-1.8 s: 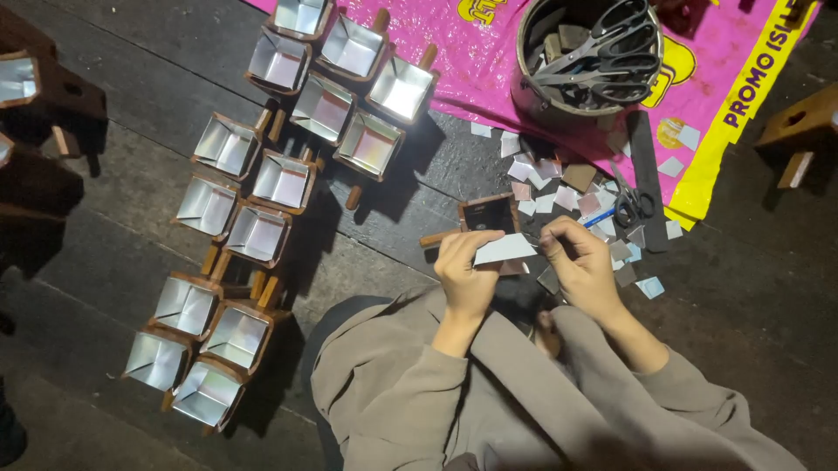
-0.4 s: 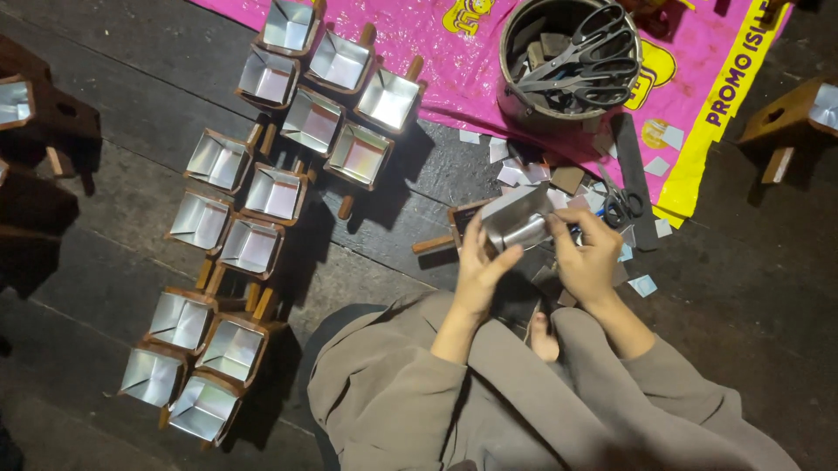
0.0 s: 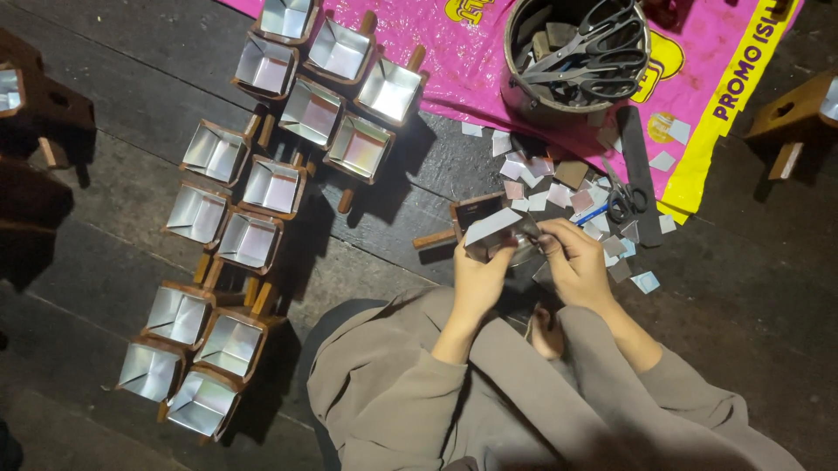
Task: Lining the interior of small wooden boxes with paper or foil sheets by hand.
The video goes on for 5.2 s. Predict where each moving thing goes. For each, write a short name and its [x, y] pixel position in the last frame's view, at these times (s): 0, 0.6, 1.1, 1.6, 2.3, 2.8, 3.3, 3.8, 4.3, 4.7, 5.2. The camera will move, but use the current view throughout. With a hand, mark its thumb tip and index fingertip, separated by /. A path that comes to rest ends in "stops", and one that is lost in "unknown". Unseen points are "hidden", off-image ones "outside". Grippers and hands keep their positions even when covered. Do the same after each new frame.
folded silver foil sheet with white backing: [503, 234] [502, 241] [499, 238] [496, 237] [508, 243] [510, 282] [512, 293] [509, 288] [504, 272] [507, 279] [501, 281]
left hand: [517, 241]/[508, 224] [516, 246]/[505, 238] [520, 247]/[508, 237] [524, 237]/[498, 231] [526, 250]/[504, 219] [517, 267]/[500, 277] [515, 273]/[508, 283] [509, 263]/[509, 276] [504, 257]/[498, 259] [498, 260]/[498, 267] [492, 262]/[491, 272]
right hand: [545, 231]/[531, 233] [543, 226]/[534, 254] [540, 233]/[533, 248] [537, 229]/[532, 245] [545, 223]/[535, 221] [544, 266]/[523, 255] [555, 255]/[529, 269] [553, 256]/[532, 268] [557, 257]/[534, 261] [560, 262]/[534, 263] [550, 260]/[535, 268]

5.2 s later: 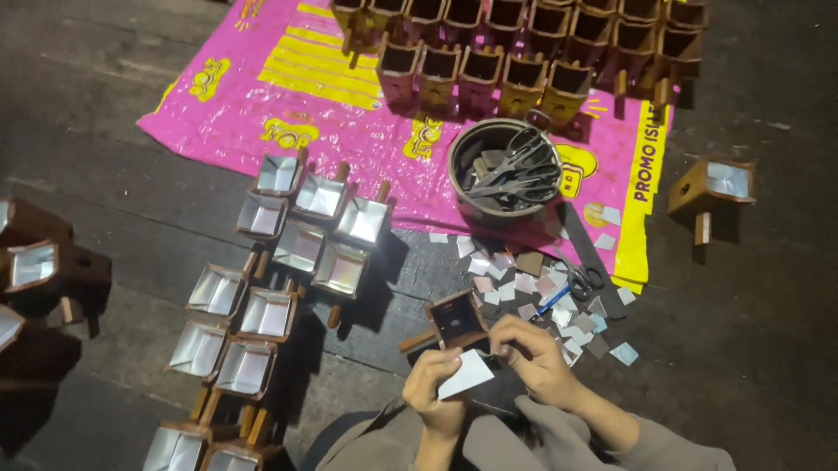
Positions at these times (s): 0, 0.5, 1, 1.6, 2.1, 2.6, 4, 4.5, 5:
folded silver foil sheet with white backing: [467, 374] [461, 367] [454, 360] [463, 371] [470, 364] [482, 362] [482, 347] [454, 337] [453, 337]
left hand: [458, 357]/[458, 366] [454, 351]/[455, 360] [448, 346]/[449, 353] [455, 354]/[455, 364] [463, 347]/[462, 359] [479, 348]/[476, 360] [470, 353]/[448, 312] [461, 355]/[452, 326] [472, 335]/[460, 331]
right hand: [501, 349]/[495, 357] [490, 338]/[485, 351] [484, 330]/[479, 339] [497, 353]/[480, 353] [501, 339]/[487, 347] [519, 344]/[500, 341] [511, 336]/[510, 330] [494, 343]/[485, 327] [489, 318]/[479, 335]

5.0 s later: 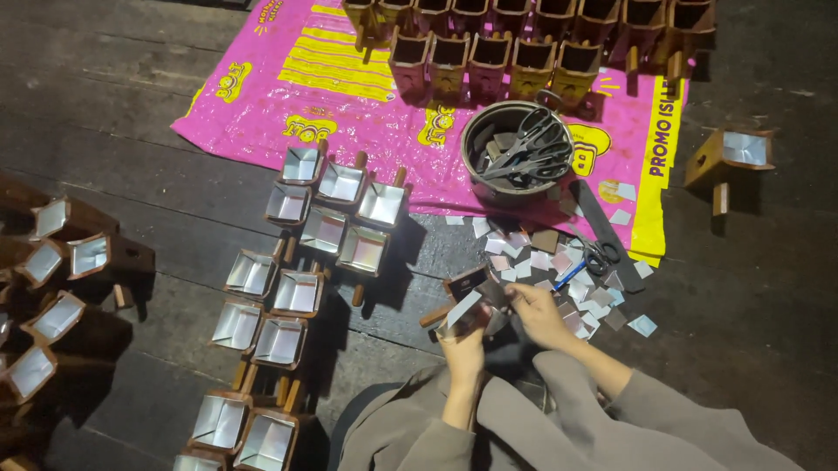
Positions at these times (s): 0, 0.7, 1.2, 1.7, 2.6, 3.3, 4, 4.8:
folded silver foil sheet with white backing: [474, 307] [482, 307] [480, 308] [477, 304] [482, 306] [497, 296] [482, 314] [474, 332]
left hand: [492, 304]/[480, 300] [502, 304]/[490, 303] [496, 304]/[488, 306] [494, 299]/[482, 300] [498, 303]/[488, 304] [499, 311]/[487, 285] [471, 311]/[464, 325] [482, 326]/[472, 334]
right hand: [508, 289]/[499, 305] [511, 288]/[511, 309] [510, 283]/[511, 302] [513, 279]/[517, 293] [505, 294]/[507, 295] [514, 278]/[511, 271] [511, 293]/[504, 293] [501, 299]/[487, 301]

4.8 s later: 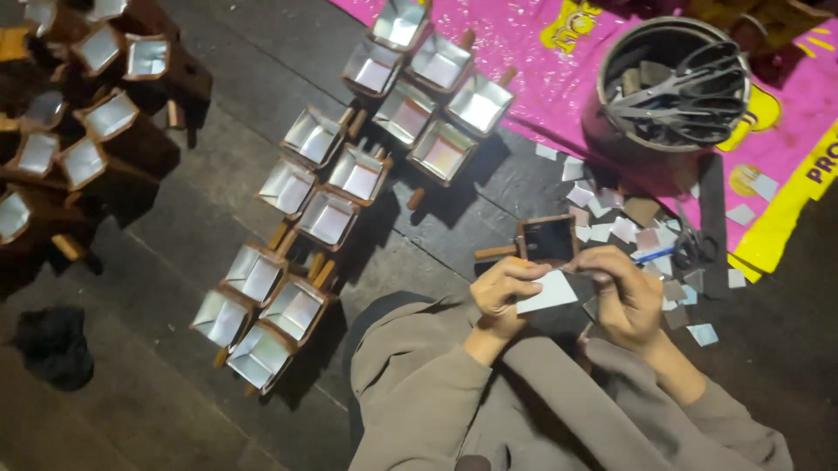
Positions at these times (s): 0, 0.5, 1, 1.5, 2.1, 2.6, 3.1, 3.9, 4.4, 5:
folded silver foil sheet with white backing: [547, 292] [550, 296] [550, 291] [550, 293] [548, 283] [549, 280] [549, 281] [547, 276] stops
left hand: [559, 289]/[541, 292] [560, 290]/[544, 296] [559, 280]/[543, 290] [562, 279]/[546, 289] [560, 270]/[543, 281] [560, 267]/[544, 278] [561, 275]/[539, 279] stops
right hand: [600, 270]/[578, 265] [594, 267]/[594, 261] [596, 266]/[601, 261] [589, 271]/[594, 266] [587, 269]/[598, 259] [592, 262]/[600, 254] [592, 267]/[588, 271] [586, 256]/[580, 273] [591, 255]/[582, 271] [593, 246]/[579, 265]

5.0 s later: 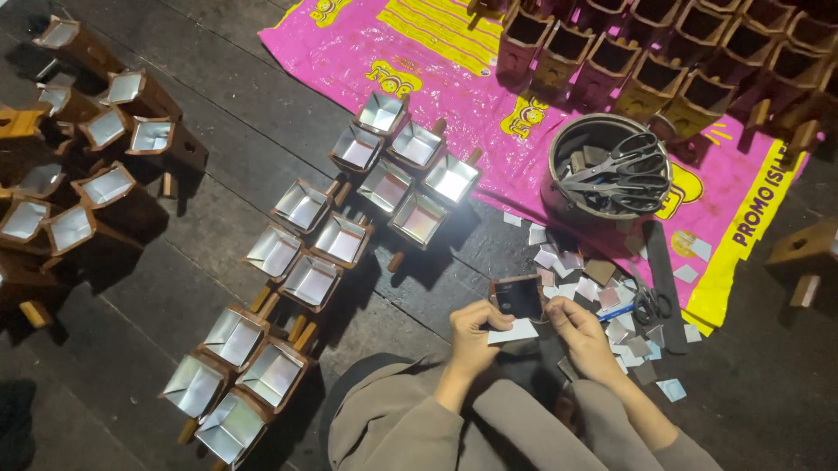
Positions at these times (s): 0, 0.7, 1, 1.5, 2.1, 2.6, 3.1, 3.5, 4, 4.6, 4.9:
folded silver foil sheet with white backing: [515, 331] [524, 326] [523, 325] [517, 333] [509, 296] [506, 305] [513, 307] [506, 302] stops
left hand: [526, 326]/[508, 330] [527, 315]/[516, 322] [525, 315]/[513, 322] [518, 331]/[502, 279] [518, 314]/[500, 315] [524, 317]/[518, 309] [529, 316]/[521, 314] [521, 308]/[514, 303] [517, 304]/[512, 300] [524, 307]/[517, 304] [527, 306]/[520, 302]
right hand: [555, 303]/[545, 321] [557, 307]/[556, 325] [555, 311]/[553, 325] [543, 354]/[537, 331] [540, 302]/[538, 300] [550, 302]/[529, 307] [555, 299]/[544, 320] [542, 298]/[527, 310] [542, 291]/[530, 304] [548, 293]/[535, 312] [548, 289]/[531, 306]

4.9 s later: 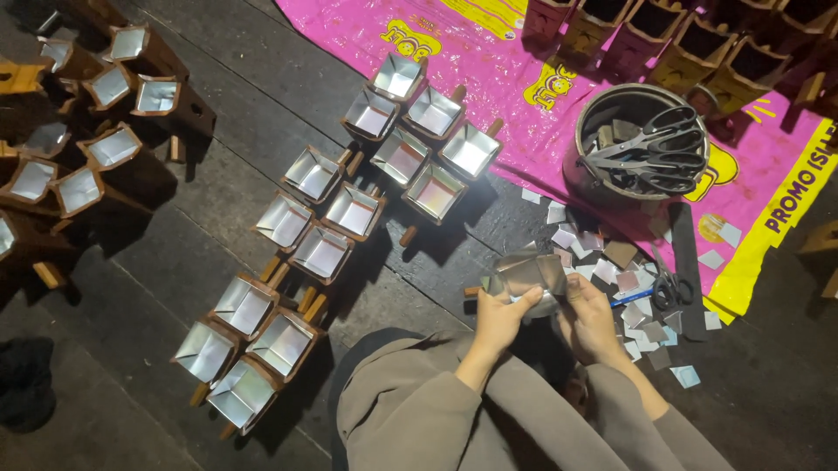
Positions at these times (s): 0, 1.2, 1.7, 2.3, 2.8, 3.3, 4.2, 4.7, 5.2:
folded silver foil sheet with white backing: [528, 281] [523, 298] [533, 324] [536, 351] [540, 337] [534, 330] [533, 311] [530, 303] [531, 296]
left hand: [547, 288]/[540, 284] [524, 290]/[519, 301] [539, 326]/[526, 331] [542, 348]/[532, 358] [547, 331]/[531, 345] [542, 318]/[528, 336] [532, 300]/[524, 310] stops
right hand: [572, 272]/[552, 289] [559, 294]/[542, 288] [585, 309]/[579, 307] [588, 339]/[590, 340] [586, 329]/[595, 315] [572, 326]/[583, 326] [565, 301]/[582, 293] [563, 298]/[556, 298] [567, 291]/[562, 302]

